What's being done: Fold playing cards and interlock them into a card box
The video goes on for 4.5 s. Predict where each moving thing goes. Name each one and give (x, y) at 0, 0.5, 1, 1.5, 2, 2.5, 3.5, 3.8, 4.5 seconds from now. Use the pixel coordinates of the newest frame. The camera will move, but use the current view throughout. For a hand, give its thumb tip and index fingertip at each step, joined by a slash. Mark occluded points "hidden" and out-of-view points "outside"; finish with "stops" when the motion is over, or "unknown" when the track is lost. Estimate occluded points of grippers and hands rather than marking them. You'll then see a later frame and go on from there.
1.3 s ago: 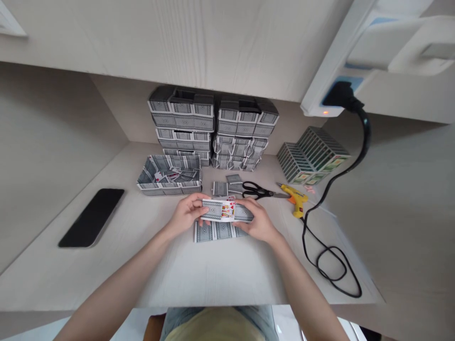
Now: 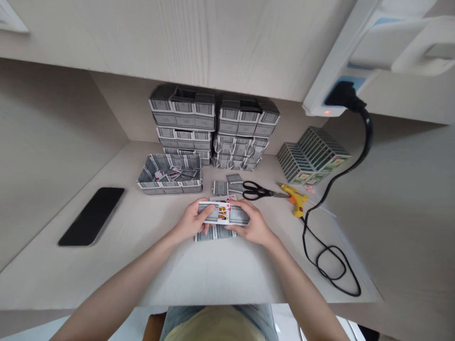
interlocked folded card strip: (223, 213) (222, 218) (221, 218) (221, 216) (223, 217) (221, 216) (206, 197) (200, 193) (203, 196)
red queen playing card: hidden (225, 199) (225, 199) (225, 199) (225, 199) (225, 199) (230, 204) (237, 196) (238, 196)
left hand: (216, 207)/(212, 210) (219, 208)/(216, 212) (219, 210)/(217, 214) (213, 204)/(216, 214) (219, 210)/(217, 215) (223, 213)/(218, 214) (205, 196)/(203, 199) (200, 192)/(197, 196) (204, 195)/(200, 199)
right hand: (228, 228)/(229, 203) (224, 232)/(224, 206) (220, 234)/(222, 207) (221, 232)/(226, 199) (225, 218)/(230, 210) (226, 216)/(228, 206) (229, 216)/(237, 191) (240, 209)/(252, 187) (242, 208)/(253, 188)

